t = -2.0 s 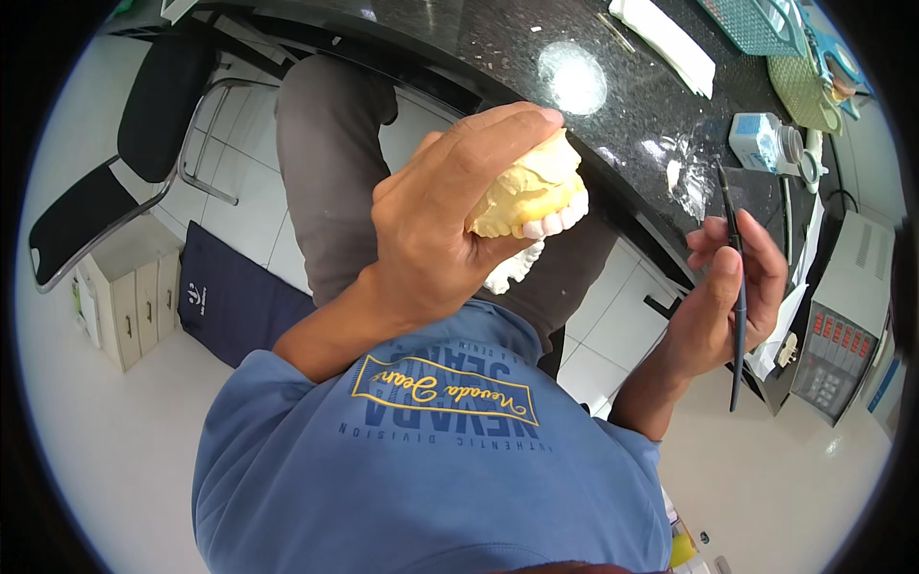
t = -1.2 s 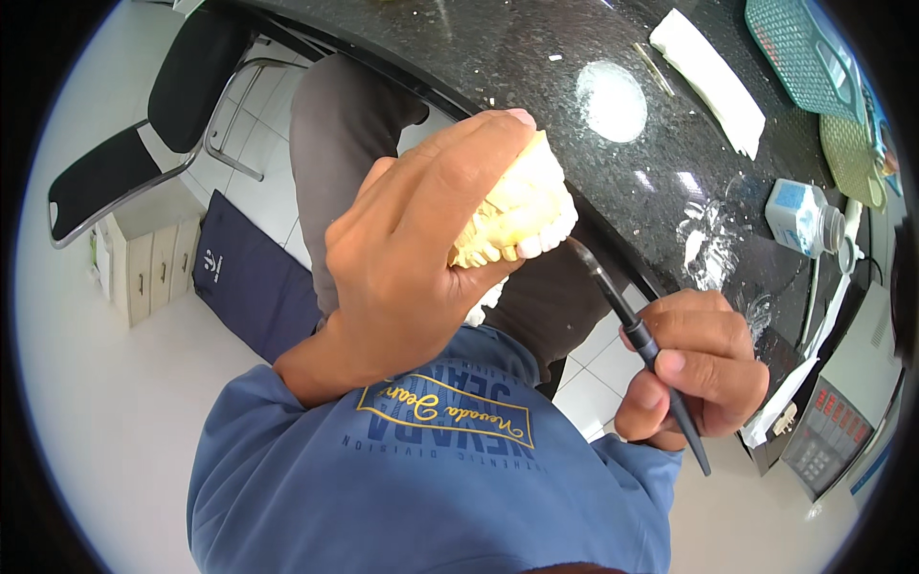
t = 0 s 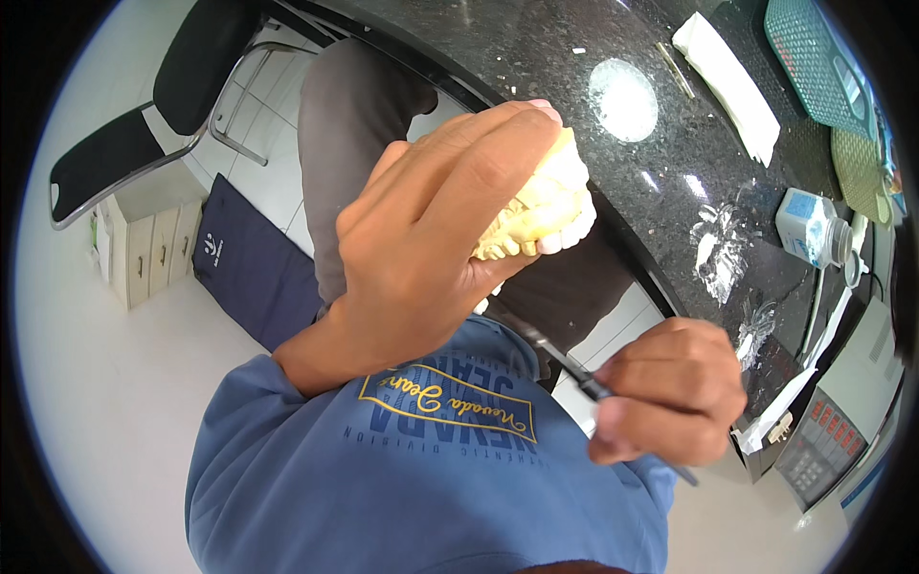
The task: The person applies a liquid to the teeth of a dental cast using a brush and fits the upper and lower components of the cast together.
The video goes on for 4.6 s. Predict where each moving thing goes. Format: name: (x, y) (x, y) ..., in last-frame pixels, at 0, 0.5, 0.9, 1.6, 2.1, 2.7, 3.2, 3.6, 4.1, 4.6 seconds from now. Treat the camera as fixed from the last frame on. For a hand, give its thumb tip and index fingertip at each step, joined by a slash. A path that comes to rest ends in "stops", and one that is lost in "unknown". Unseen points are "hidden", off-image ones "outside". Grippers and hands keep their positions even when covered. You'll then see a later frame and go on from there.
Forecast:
thin black brush: (592, 387) (576, 391) (654, 348) (647, 346) (637, 347) (643, 345) (645, 341) (658, 338) (658, 341) (650, 340)
left hand: (538, 198)/(538, 118) (528, 196)/(537, 110) (520, 200)/(532, 115) (519, 198)/(535, 113) (522, 195)/(536, 115) (522, 196)/(537, 117) (512, 200)/(540, 120) unknown
right hand: (578, 408)/(603, 399) (558, 399)/(571, 396) (629, 357)/(674, 359) (633, 359)/(670, 357) (621, 364)/(660, 358) (628, 357)/(666, 355) (632, 355)/(668, 350) (639, 393)/(686, 347) (644, 394)/(684, 355) (642, 375)/(676, 356)

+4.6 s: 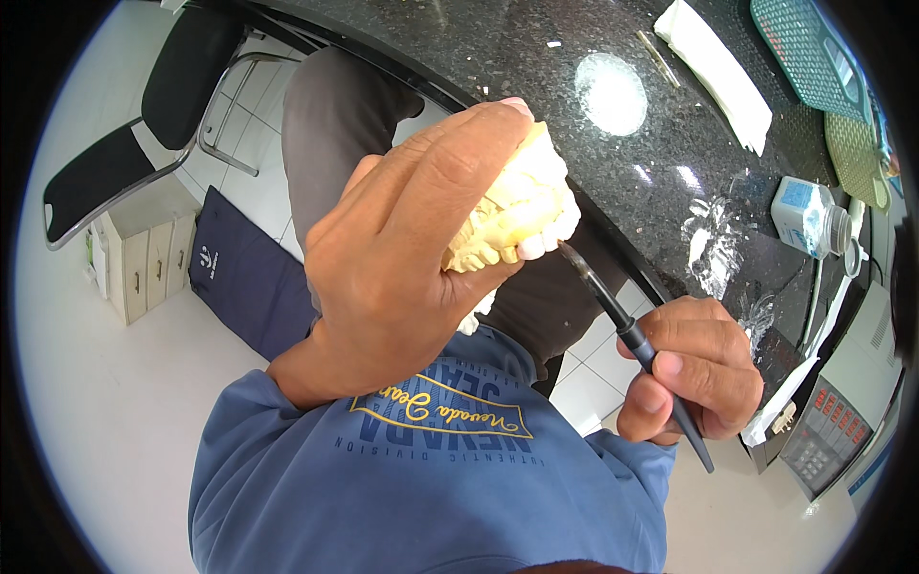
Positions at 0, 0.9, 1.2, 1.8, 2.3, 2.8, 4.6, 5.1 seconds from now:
thin black brush: (639, 346) (637, 345) (659, 356) (623, 348) stops
right hand: (631, 382)/(666, 362) (618, 393)/(665, 355) (615, 388)/(669, 377) (573, 377)/(634, 359) (577, 376)/(636, 354) (571, 380)/(630, 358) (582, 378)/(637, 356) (578, 374)/(637, 358)

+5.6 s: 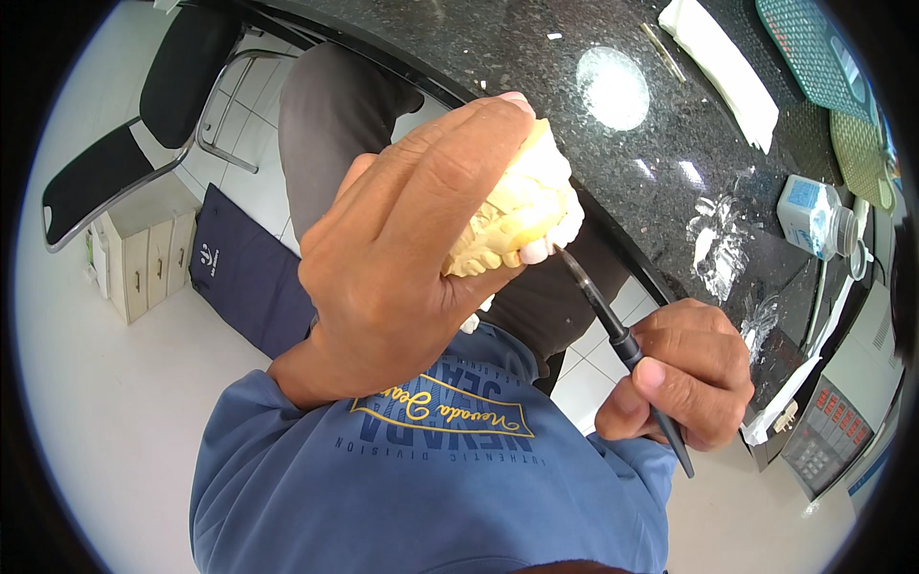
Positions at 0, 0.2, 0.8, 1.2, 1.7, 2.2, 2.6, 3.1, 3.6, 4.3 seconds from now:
yellow and white dental cast on brass articulator: (524, 210) (523, 209) (525, 210) (523, 209) (524, 210) (520, 209) (486, 197) (472, 140) (465, 131) (466, 112)
thin black brush: (629, 352) (628, 351) (633, 350) (634, 351) (635, 352) (668, 355) (735, 453) (767, 148) (762, 172) (885, 286)
long folded white tissue: (724, 72) (724, 72) (724, 72) (724, 72) (724, 72) (724, 72) (724, 72) (723, 47) (546, 102) hidden
left hand: (531, 200)/(506, 108) (530, 196)/(504, 108) (520, 194)/(508, 109) (521, 195)/(506, 107) (521, 195)/(505, 108) (512, 195)/(502, 110) (516, 187)/(495, 107) (491, 164)/(502, 86) (487, 157)/(508, 105) (508, 136)/(529, 108)
right hand: (577, 381)/(642, 363) (575, 384)/(638, 363) (588, 377)/(644, 358) (582, 378)/(643, 364) (588, 382)/(643, 361) (617, 375)/(668, 369) (755, 340)/(799, 262) (746, 89)/(762, 74) (614, 119)/(593, 49) unknown

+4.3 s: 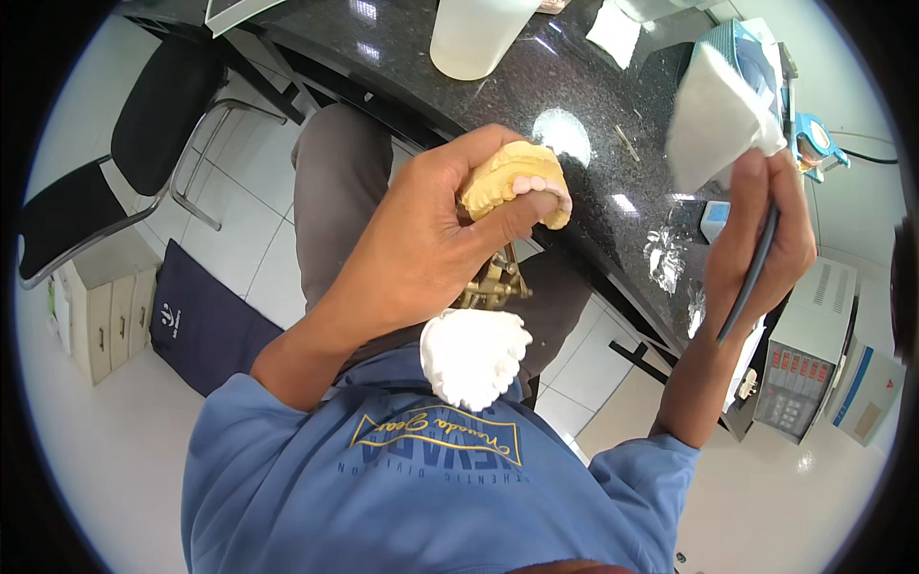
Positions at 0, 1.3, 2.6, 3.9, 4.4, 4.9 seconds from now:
thin black brush: (764, 244) (719, 76) (608, 258) (600, 254) stops
long folded white tissue: (718, 118) (649, 119) stops
left hand: (545, 201)/(548, 181) (478, 216)/(523, 173) (507, 200)/(515, 154) (505, 206)/(506, 156) stops
right hand: (730, 148)/(725, 139) (691, 45)/(689, 37) (592, 280)/(631, 276) (585, 278)/(619, 275) unknown

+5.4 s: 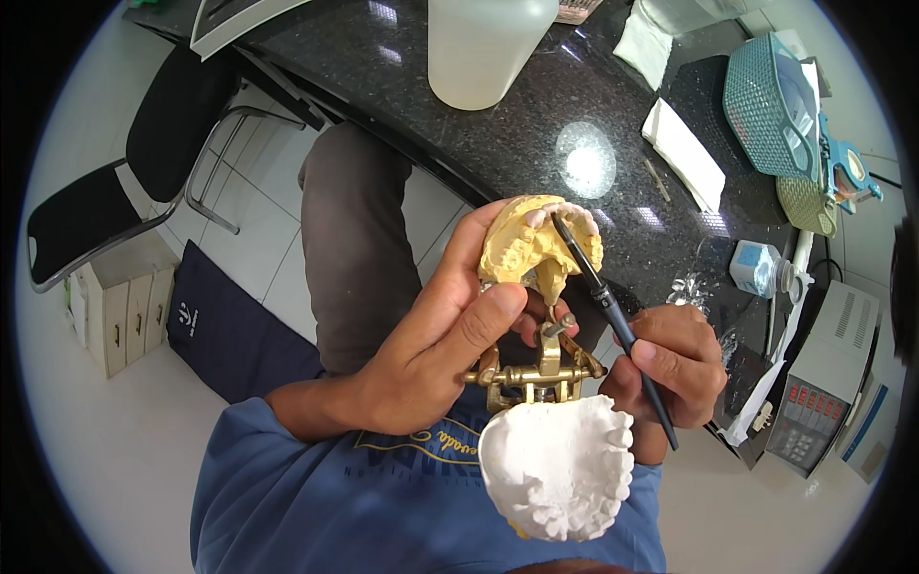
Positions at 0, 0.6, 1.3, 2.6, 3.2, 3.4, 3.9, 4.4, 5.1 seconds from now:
yellow and white dental cast on brass articulator: (538, 247) (538, 248) (538, 246) (531, 273) (518, 288) (518, 289) (526, 298) (536, 314) (619, 247)
thin black brush: (617, 319) (621, 327) (616, 321) (765, 218) (695, 268) (680, 262) (825, 290) (670, 468) (803, 321)
long folded white tissue: (684, 154) (684, 154) (684, 154) (699, 160) (595, 268) (592, 273) (770, 197) (711, 128) (711, 128)
left hand: (517, 269)/(527, 199) (516, 266)/(521, 196) (515, 270)/(523, 197) (502, 312)/(536, 223) (516, 329)/(549, 239) (512, 328)/(548, 242) (514, 352)/(528, 221) (535, 359)/(488, 219) (613, 389)/(479, 212)
right hand: (599, 346)/(639, 346) (602, 351)/(642, 351) (600, 349)/(639, 346) (710, 183)/(716, 137) (597, 288)/(582, 257) (593, 291)/(584, 264) (802, 249)/(800, 181) (674, 454)/(694, 325) (805, 239)/(784, 159)

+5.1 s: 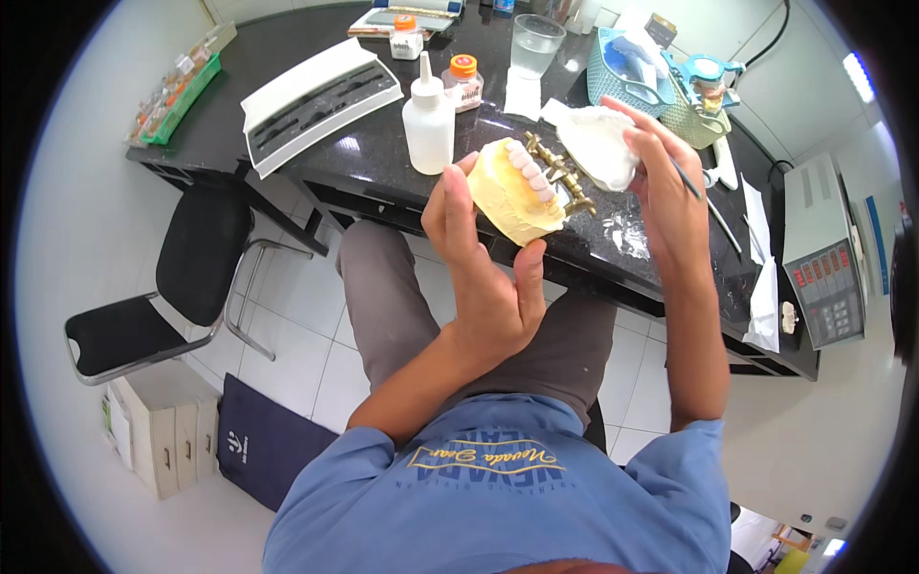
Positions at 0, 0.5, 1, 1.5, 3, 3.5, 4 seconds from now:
yellow and white dental cast on brass articulator: (517, 189) (534, 206) (533, 193) (531, 192) (529, 190) (527, 199) (527, 204)
thin black brush: (681, 175) (637, 107) (601, 109) hidden (628, 212) (609, 229) (605, 227)
left hand: (546, 246)/(442, 173) (569, 262)/(516, 147) (573, 232)/(532, 163) (564, 222)/(527, 171) (558, 215)/(523, 171) (547, 213)/(522, 182) (545, 213)/(523, 184)
right hand: (631, 132)/(604, 106) (579, 99)/(546, 90) (553, 104)/(526, 106) (621, 1)/(615, 12) (613, 217)/(625, 198) (574, 216)/(596, 200) (572, 224)/(594, 202)

